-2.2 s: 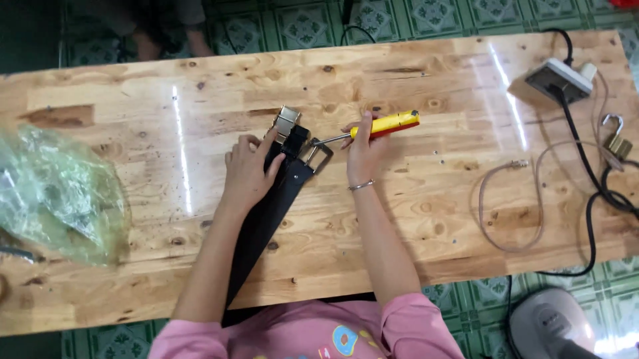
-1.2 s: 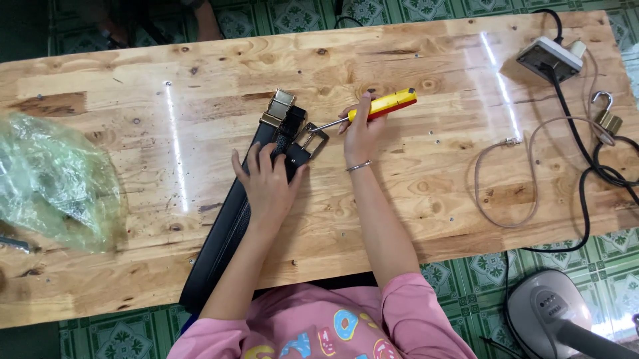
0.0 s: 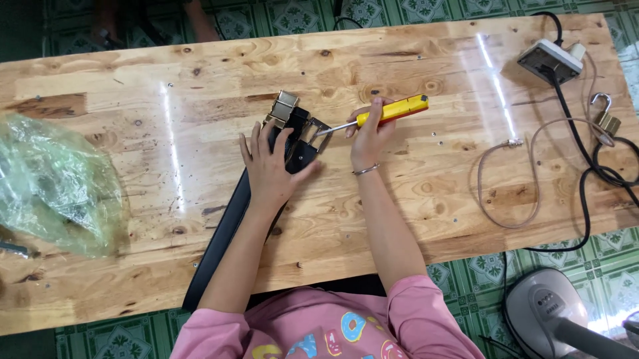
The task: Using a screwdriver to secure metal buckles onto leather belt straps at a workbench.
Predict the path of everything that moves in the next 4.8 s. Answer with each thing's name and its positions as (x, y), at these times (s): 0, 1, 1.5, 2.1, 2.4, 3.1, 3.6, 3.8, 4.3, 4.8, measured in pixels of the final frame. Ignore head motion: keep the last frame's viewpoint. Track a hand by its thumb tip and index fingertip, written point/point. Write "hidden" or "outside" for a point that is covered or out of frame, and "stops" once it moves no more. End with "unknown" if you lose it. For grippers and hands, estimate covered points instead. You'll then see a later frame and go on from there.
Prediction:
yellow and red screwdriver: (385, 114) (347, 146) (299, 128) (279, 124) (303, 120) (308, 129) (329, 131) (309, 126) (290, 130) (289, 130)
left hand: (319, 164)/(289, 129) (312, 167)/(261, 116) (310, 168)/(261, 118) (309, 161)/(259, 115) (310, 161)/(261, 115) (310, 161)/(260, 115) (305, 169)/(278, 127) (301, 167)/(256, 114) stops
right hand: (380, 100)/(375, 100) (320, 136)/(333, 128) (269, 129)/(288, 116) (296, 140)/(269, 91) (300, 128)/(314, 104) (285, 122)/(329, 150) (314, 129)/(351, 139) (297, 137)/(297, 126) (283, 143)/(287, 133) (283, 141)/(282, 131)

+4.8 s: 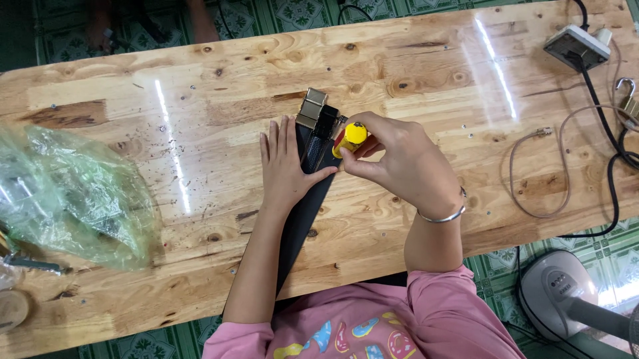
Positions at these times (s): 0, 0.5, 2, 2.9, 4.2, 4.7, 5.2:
yellow and red screwdriver: (349, 140) (352, 138) (354, 131) (342, 141) (349, 125) (345, 133) (346, 133)
right hand: (344, 151)/(343, 141) (344, 149)/(344, 137) (346, 132)/(342, 110) (339, 152)/(338, 146) (352, 127)/(341, 80) (334, 135)/(334, 114) (336, 135)/(328, 110)

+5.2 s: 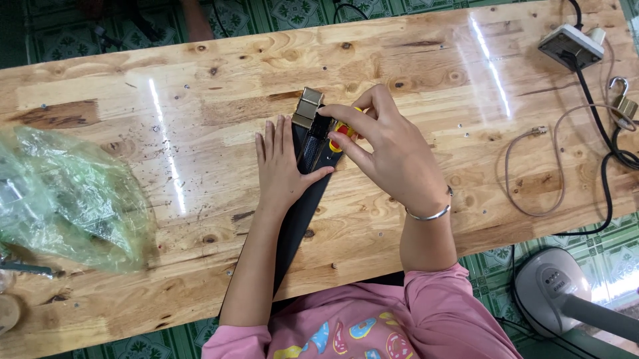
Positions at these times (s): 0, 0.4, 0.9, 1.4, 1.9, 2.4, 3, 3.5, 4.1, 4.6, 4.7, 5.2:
yellow and red screwdriver: (342, 133) (342, 134) (346, 132) (341, 140) (334, 135) (338, 161) (327, 139) (326, 146) (325, 142) stops
right hand: (333, 135)/(324, 110) (333, 137)/(325, 111) (334, 148)/(331, 100) (335, 152)/(322, 116) (333, 145)/(321, 123) (341, 170)/(325, 152) (330, 147)/(315, 132) (329, 158)/(313, 140) (329, 154)/(314, 136) stops

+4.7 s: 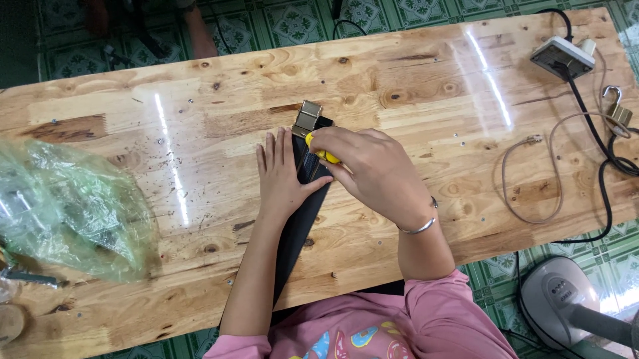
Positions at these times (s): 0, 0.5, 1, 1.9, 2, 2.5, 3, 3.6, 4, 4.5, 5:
yellow and red screwdriver: (321, 151) (322, 151) (322, 151) (328, 144) (328, 145) (347, 150) (403, 157) (377, 145) (363, 124) (374, 113) (373, 111)
left hand: (332, 182)/(289, 129) (334, 182)/(289, 130) (334, 182)/(289, 130) (334, 183)/(294, 129) (334, 181)/(295, 129) (340, 179)/(301, 127) (339, 172)/(317, 132) (344, 171)/(327, 132) (343, 172)/(338, 138) (343, 171)/(340, 149) (342, 172)/(341, 149)
right hand: (324, 162)/(310, 145) (327, 162)/(313, 146) (325, 160)/(313, 146) (328, 156)/(318, 138) (328, 158)/(318, 140) (345, 163)/(338, 133) (401, 164)/(417, 134) (382, 154)/(384, 131) (360, 125)/(364, 99) (362, 120)/(378, 94) (363, 114)/(375, 95)

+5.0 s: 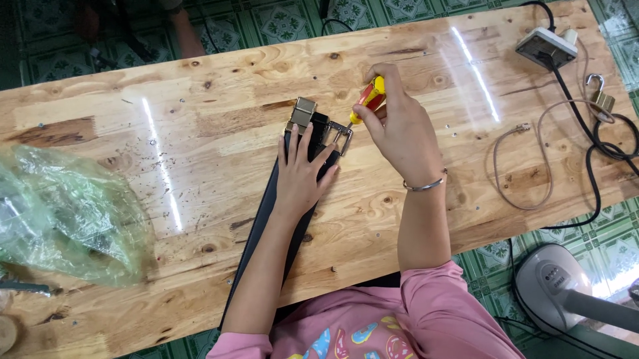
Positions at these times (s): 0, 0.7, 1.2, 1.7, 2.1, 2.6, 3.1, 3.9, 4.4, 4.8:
yellow and red screwdriver: (366, 102) (366, 100) (372, 108) (391, 125) (371, 167) (359, 164) (350, 147) (348, 148) (353, 144) (354, 140)
left hand: (337, 166)/(335, 143) (336, 169)/(331, 152) (334, 169)/(329, 154) (334, 170)/(329, 154) (334, 178)/(330, 153) (336, 180)/(331, 151) (334, 177)/(331, 151) (330, 172)/(292, 128) stops
right hand: (357, 105)/(368, 85) (357, 105)/(365, 84) (363, 120)/(371, 93) (386, 140)/(397, 107) (371, 179)/(366, 161) (360, 176)/(353, 156) (349, 160)/(341, 130) (349, 162)/(344, 132) (354, 161)/(351, 130) (348, 153)/(347, 119)

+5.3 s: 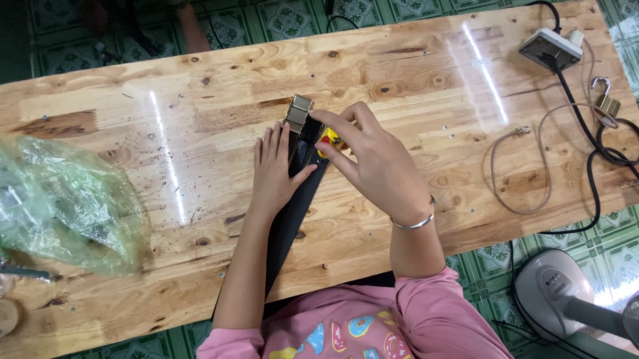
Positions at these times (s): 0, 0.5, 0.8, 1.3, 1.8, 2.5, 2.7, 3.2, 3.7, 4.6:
yellow and red screwdriver: (330, 141) (330, 142) (331, 143) (331, 140) (326, 141) (327, 141) (328, 141) (411, 128) (421, 125) (339, 96)
left hand: (317, 167)/(287, 123) (319, 168)/(299, 131) (321, 163)/(315, 159) (320, 163)/(315, 161) (320, 163)/(315, 161) (277, 146)/(272, 127) (279, 146)/(275, 129) (278, 145)/(275, 130) (296, 150)/(295, 128) (310, 154)/(308, 132)
right hand: (321, 144)/(314, 115) (321, 147)/(318, 126) (322, 148)/(319, 127) (329, 146)/(324, 116) (325, 149)/(319, 117) (322, 151)/(318, 115) (327, 152)/(321, 118) (404, 139)/(449, 88) (410, 140)/(450, 108) (341, 106)/(351, 69)

